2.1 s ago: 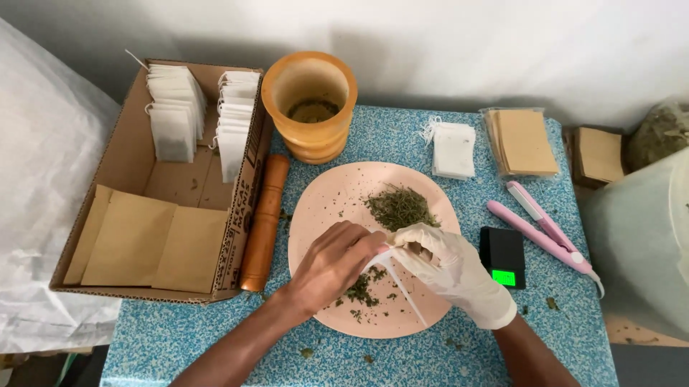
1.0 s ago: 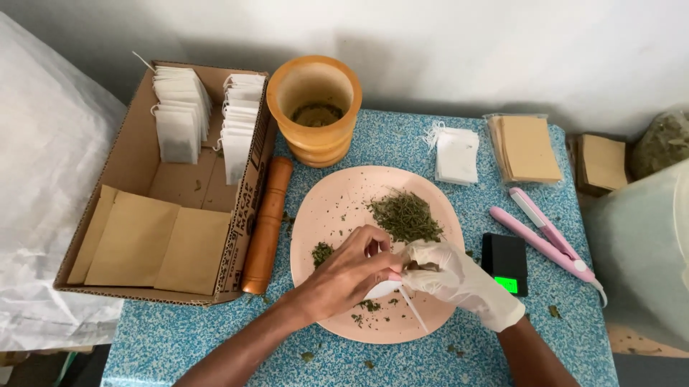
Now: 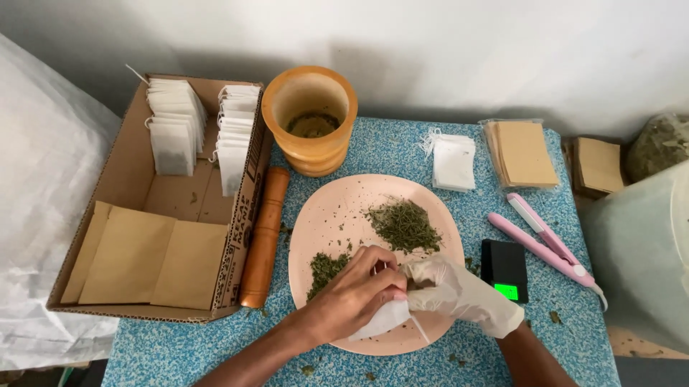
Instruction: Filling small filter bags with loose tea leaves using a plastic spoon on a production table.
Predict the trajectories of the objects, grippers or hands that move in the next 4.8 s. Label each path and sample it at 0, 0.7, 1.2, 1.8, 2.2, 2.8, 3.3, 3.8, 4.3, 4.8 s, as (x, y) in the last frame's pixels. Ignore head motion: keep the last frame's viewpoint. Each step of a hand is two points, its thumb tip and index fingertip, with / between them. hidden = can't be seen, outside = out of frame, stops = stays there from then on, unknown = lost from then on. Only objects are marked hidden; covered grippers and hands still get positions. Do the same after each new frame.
white filter tea bag: (384, 317) (387, 263) (379, 256) (374, 255) (383, 259) (385, 262) (390, 252) (397, 242) (395, 242) (386, 256)
left hand: (402, 295)/(401, 290) (384, 265)/(391, 250) (377, 249)/(383, 247) (384, 264)/(389, 246) (381, 260)/(386, 259) (383, 266)/(392, 252) (370, 268)/(387, 236) (373, 264)/(376, 226) (379, 264)/(376, 225) (380, 258)/(383, 252)
right hand: (406, 289)/(421, 289) (398, 257)/(394, 267) (404, 254)/(402, 244) (394, 263)/(395, 247) (398, 267)/(395, 250) (395, 269)/(397, 253) (404, 257)/(409, 242) (409, 254)/(412, 244) (404, 254)/(411, 239) (398, 259)/(403, 255)

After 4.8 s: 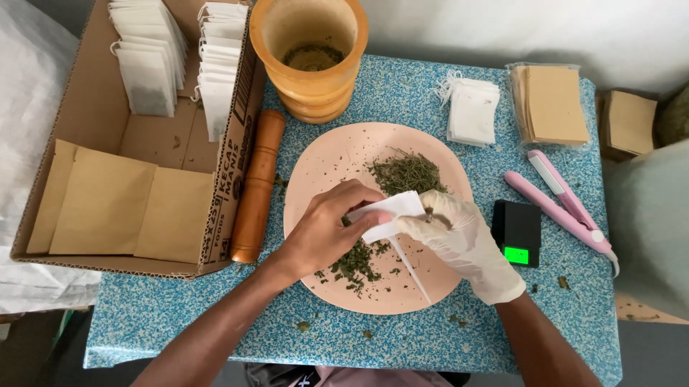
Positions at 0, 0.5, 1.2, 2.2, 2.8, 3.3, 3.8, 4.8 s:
white filter tea bag: (390, 214) (380, 222) (382, 228) (382, 221) (388, 215) (381, 220) (357, 196) (344, 205)
white plastic spoon: (404, 257) (404, 257) (404, 257) (404, 257) (404, 257) (404, 257) (402, 253) (411, 231)
left hand: (384, 216)/(387, 209) (385, 215)/(396, 197) (383, 212)/(393, 213) (387, 219)/(403, 202) (396, 239)/(394, 187) (389, 235)/(392, 195) (367, 209)/(363, 171) (371, 238)/(349, 177)
right hand: (404, 218)/(408, 213) (399, 229)/(400, 216) (403, 234)/(405, 223) (398, 224)/(403, 211) (408, 212)/(388, 208) (412, 219)/(394, 216) (387, 248)/(400, 233) (409, 247)/(391, 213)

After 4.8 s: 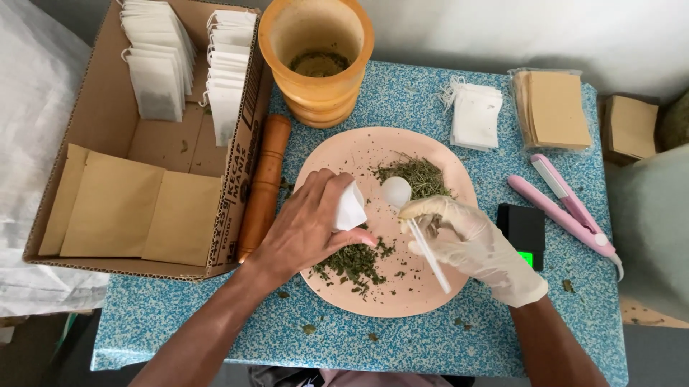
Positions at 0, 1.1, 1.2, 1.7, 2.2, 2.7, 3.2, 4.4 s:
white filter tea bag: (350, 207) (350, 213) (350, 214) (354, 213) (352, 216) (353, 220) (358, 222) (348, 199)
white plastic spoon: (417, 233) (427, 200) (413, 204) (408, 225) (411, 223) (448, 196) (434, 191) (403, 222)
left hand: (376, 241)/(355, 180) (374, 234)/(355, 192) (375, 233)/(356, 192) (378, 233)/(359, 192) (377, 238)/(364, 193) (378, 248)/(364, 197) (384, 250)/(370, 198) (373, 219)/(357, 178)
right hand: (414, 249)/(396, 215) (438, 188)/(429, 190) (427, 193)/(416, 195) (426, 225)/(414, 226) (411, 205)/(405, 220) (472, 173)/(447, 187) (451, 167)/(427, 180) (418, 220)/(397, 214)

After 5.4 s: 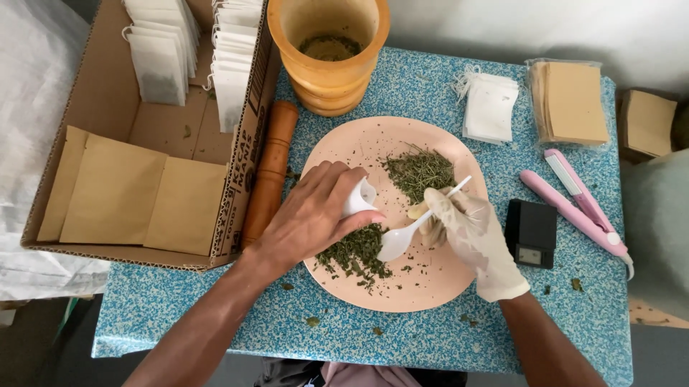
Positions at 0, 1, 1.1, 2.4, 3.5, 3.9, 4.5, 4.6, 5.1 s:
white plastic spoon: (422, 219) (443, 211) (447, 209) (418, 201) (428, 205) (434, 196) (407, 212) (410, 209) (447, 199)
left hand: (383, 219)/(371, 176) (381, 226)/(370, 177) (381, 227)/(370, 177) (387, 236)/(370, 183) (371, 216)/(370, 181) (365, 203)/(363, 165) (367, 207)/(370, 170) (365, 205)/(366, 171) (370, 212)/(362, 174)
right hand: (423, 195)/(417, 208) (467, 184)/(439, 199) (475, 180)/(445, 195) (424, 214)/(420, 190) (442, 197)/(427, 192) (448, 182)/(434, 189) (421, 190)/(409, 206) (426, 190)/(412, 199) (466, 172)/(442, 189)

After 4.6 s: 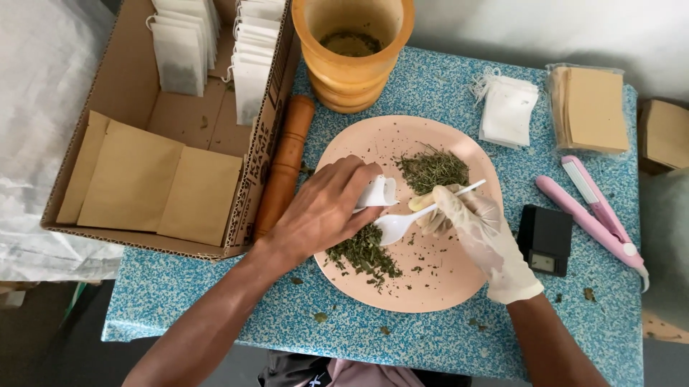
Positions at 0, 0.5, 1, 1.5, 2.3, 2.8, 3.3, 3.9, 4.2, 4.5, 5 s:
white filter tea bag: (376, 193) (372, 199) (376, 204) (382, 202) (369, 191) (380, 199) (399, 204) (409, 191) (418, 193) (407, 197) (414, 197)
white plastic spoon: (424, 211) (464, 202) (465, 187) (435, 231) (414, 252) (402, 262) stops
left hand: (378, 205)/(381, 171) (384, 212)/(378, 173) (385, 219)/(384, 184) (387, 217)/(385, 178) (380, 204)/(372, 172) (391, 215)/(383, 181) (390, 205)/(395, 203) (389, 193)/(387, 186) (385, 187)/(382, 165) (389, 202)/(390, 195) (395, 208)/(394, 205)
right hand: (440, 193)/(425, 201) (483, 176)/(457, 192) (489, 165)/(454, 181) (433, 231)/(425, 210) (436, 257)/(400, 232) (421, 239)/(422, 211) (410, 204)/(422, 173) (405, 204)/(421, 195) (397, 213)/(413, 196) (390, 224)/(408, 199) (404, 221)/(413, 201)

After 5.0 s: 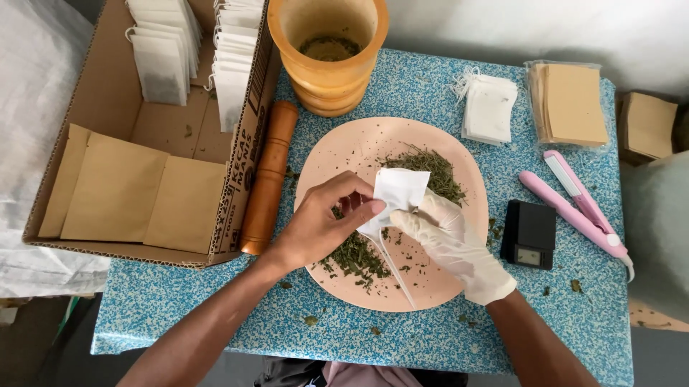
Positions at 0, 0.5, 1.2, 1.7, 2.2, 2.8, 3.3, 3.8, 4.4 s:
white filter tea bag: (398, 196) (406, 202) (402, 196) (390, 198) (387, 199) (381, 200) (383, 197) (384, 191) (385, 191)
left hand: (379, 207)/(378, 204) (378, 209)/(379, 209) (367, 194)/(361, 219) (368, 199)/(371, 199) (372, 199)/(377, 196) (369, 195)/(371, 194) (372, 200)/(372, 202) (387, 222)/(385, 212) (379, 210)/(387, 196)

